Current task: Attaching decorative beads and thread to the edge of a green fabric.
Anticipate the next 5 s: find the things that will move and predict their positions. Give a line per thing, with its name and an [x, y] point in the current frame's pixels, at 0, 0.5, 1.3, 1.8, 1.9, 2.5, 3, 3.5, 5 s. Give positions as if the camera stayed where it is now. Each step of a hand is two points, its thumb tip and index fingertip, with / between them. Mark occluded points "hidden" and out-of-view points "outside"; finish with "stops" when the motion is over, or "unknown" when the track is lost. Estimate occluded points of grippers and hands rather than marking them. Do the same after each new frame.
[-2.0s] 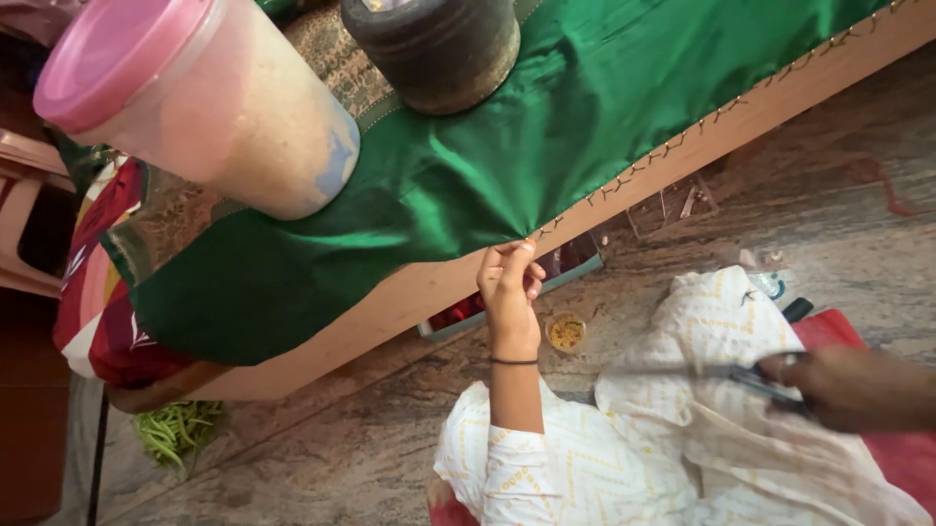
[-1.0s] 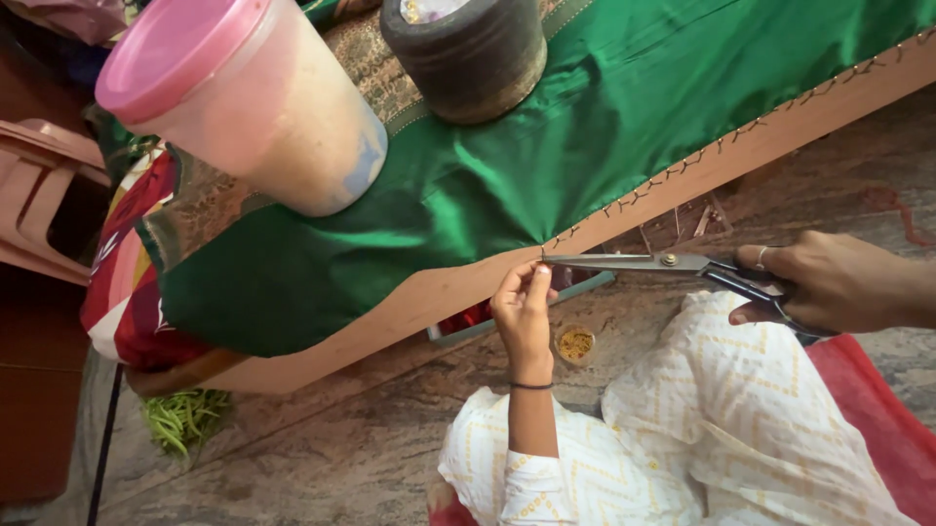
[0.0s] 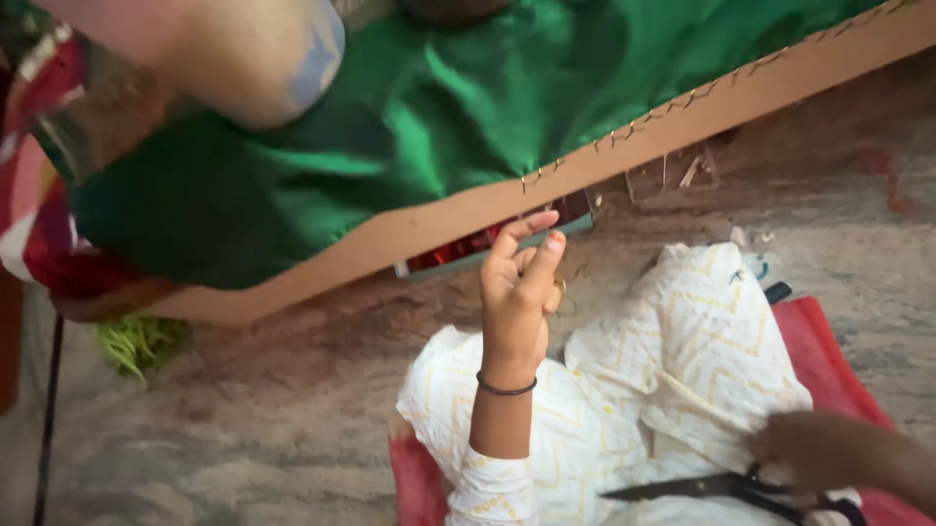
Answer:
black-handled scissors: [727, 485] [762, 463] stops
needle with dark green thread: [578, 297] [618, 377] [687, 323] [671, 316] [668, 312] [619, 270] [566, 269] [546, 286] [497, 207]
left hand: [557, 240]/[552, 220] [543, 249]/[554, 237] [565, 266]/[557, 255] [557, 257]/[551, 251] [556, 259]/[551, 252] [582, 249]/[595, 248] [552, 266]/[568, 263] [530, 286]/[539, 278] [480, 200]/[485, 214]
right hand: [792, 494]/[754, 451] [690, 377]/[688, 393] [754, 347]/[763, 344] [742, 346]/[739, 336] [742, 347]/[728, 332] [628, 275]/[622, 265] [583, 284]/[578, 274] [556, 298]/[555, 288] [511, 212]/[510, 204]

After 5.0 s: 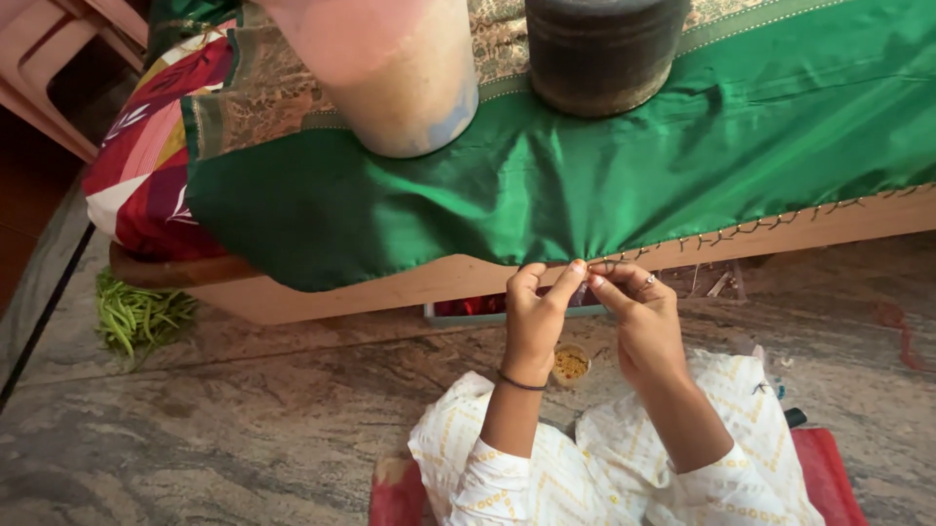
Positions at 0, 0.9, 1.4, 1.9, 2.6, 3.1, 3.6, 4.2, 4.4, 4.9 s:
needle with dark green thread: [588, 273] [604, 281] [629, 311] [686, 318] [743, 316] [651, 289] [618, 304] stops
left hand: [577, 264]/[577, 277] [581, 266]/[590, 271] [603, 300]/[609, 292] [599, 281]/[605, 277] [604, 259]/[613, 255] [605, 341]/[604, 335] [596, 378]/[588, 370] [590, 386]/[584, 376] stops
right hand: [597, 280]/[597, 272] [627, 289]/[638, 280] [659, 340]/[660, 338] [799, 385]/[794, 380] [925, 405]/[935, 415] [702, 335]/[697, 322] [642, 351]/[621, 341] [638, 352]/[616, 342] stops

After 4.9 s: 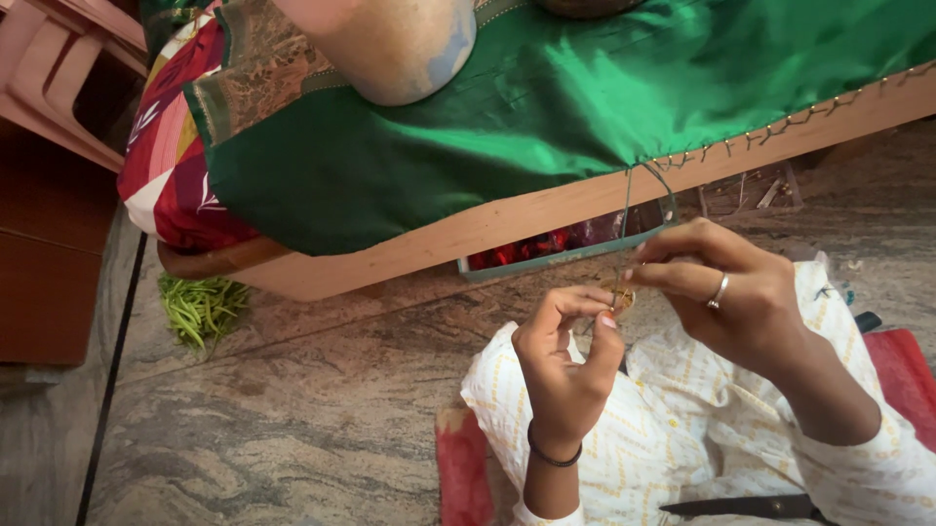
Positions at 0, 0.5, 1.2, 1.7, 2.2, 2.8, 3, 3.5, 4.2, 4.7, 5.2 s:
needle with dark green thread: [624, 231] [624, 230] [612, 370] [630, 220] [623, 217] [638, 200] [652, 199] [624, 203] [628, 202] [623, 191] [633, 181]
left hand: [609, 320]/[602, 310] [613, 318]/[605, 310] [587, 214]/[590, 211] [617, 223]/[626, 228] [608, 199]/[611, 208] [640, 210]/[640, 222] [644, 200]/[644, 219] [610, 200]/[616, 227] [605, 190]/[617, 212] [598, 192]/[610, 216] [619, 169]/[627, 190]
right hand: [653, 276]/[634, 269] [649, 283]/[626, 281] [615, 477]/[613, 473] [653, 220]/[639, 203] [638, 213]/[639, 207] [647, 193]/[648, 193] [661, 195]/[663, 191] [638, 194]/[627, 194] [652, 197]/[645, 194] [649, 184]/[645, 174] [644, 223]/[651, 226]

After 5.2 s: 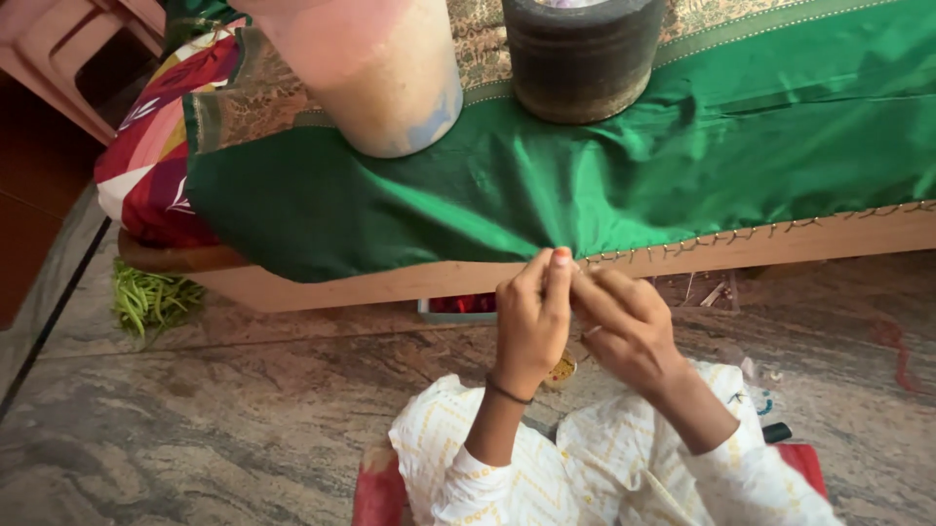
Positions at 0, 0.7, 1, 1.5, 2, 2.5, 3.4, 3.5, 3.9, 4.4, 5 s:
needle with dark green thread: [573, 266] [583, 266] [571, 263] [567, 294] [570, 282] [574, 279] [571, 279] [565, 275] [565, 279] [562, 288] [575, 278]
left hand: [562, 253]/[569, 271] [573, 260]/[574, 261] [561, 262]/[567, 263] [549, 308]/[551, 308] [547, 291]/[549, 281] [560, 283]/[560, 285] [552, 271]/[562, 304] [550, 270]/[559, 298] [550, 273]/[559, 301] [543, 273]/[555, 293] [560, 255]/[562, 288]
right hand: [577, 305]/[580, 309] [602, 261]/[610, 232] [587, 265]/[582, 258] [585, 296]/[584, 288] [596, 274]/[593, 276] [594, 276]/[593, 276] [571, 294]/[583, 266] [572, 293]/[573, 272] [573, 297]/[577, 269] [582, 300]/[582, 294] [577, 305]/[574, 281]

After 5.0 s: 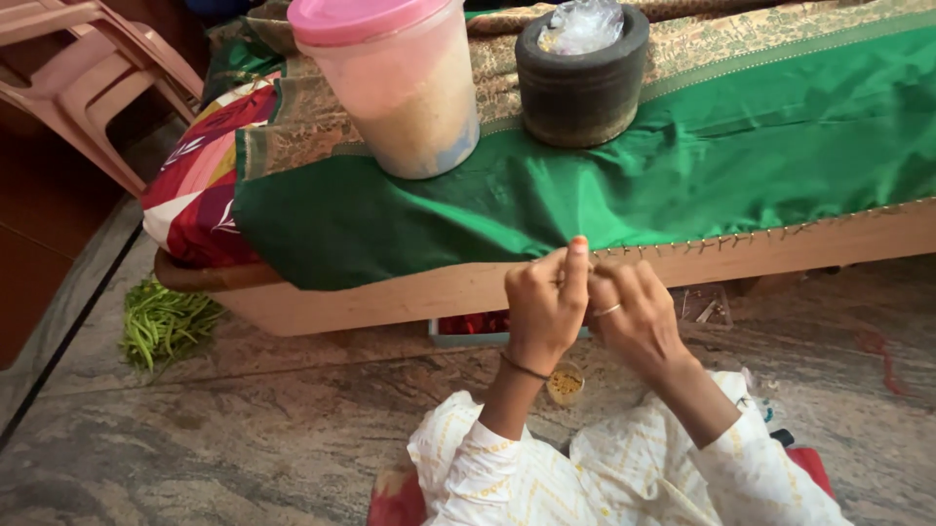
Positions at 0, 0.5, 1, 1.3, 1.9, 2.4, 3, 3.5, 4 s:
needle with dark green thread: [591, 266] [590, 264] [591, 258] [582, 269] [570, 281] [569, 293] [589, 295] [599, 267] [594, 268]
left hand: [580, 242]/[581, 275] [583, 261]/[583, 257] [574, 259]/[573, 256] [571, 262]/[578, 264] [551, 288]/[553, 283] [556, 291]/[561, 292] [569, 294]/[566, 268] [588, 270]/[596, 271] [585, 269]/[590, 271]
right hand: [592, 294]/[590, 271] [595, 262]/[589, 270] [611, 256]/[614, 249] [586, 273]/[591, 257] [583, 286]/[582, 279] [590, 273]/[585, 277] [610, 351]/[614, 339] outside outside

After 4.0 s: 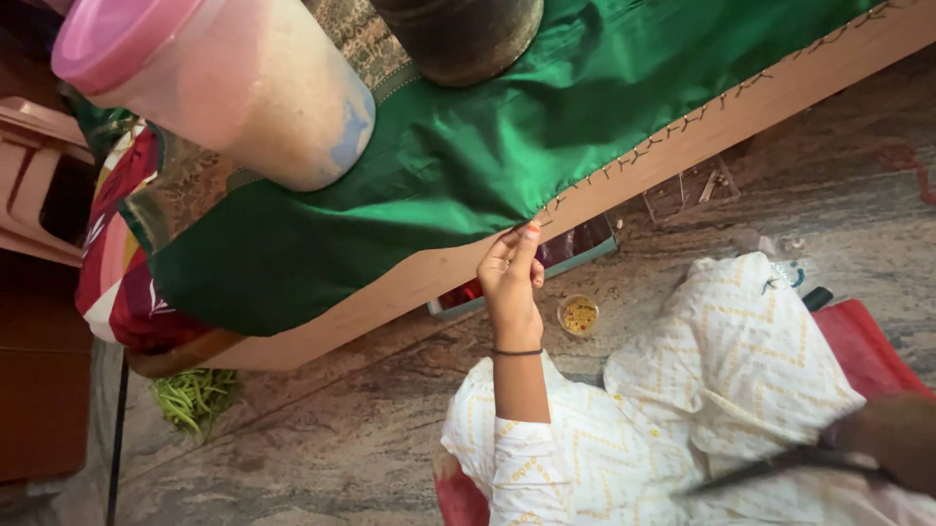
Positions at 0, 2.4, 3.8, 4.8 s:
black-handled scissors: [804, 457] hidden hidden [714, 491]
needle with dark green thread: [541, 225] hidden hidden [661, 346]
left hand: [531, 230]/[538, 228] [522, 239]/[516, 250] [507, 237]/[509, 237] [577, 287]/[578, 285]

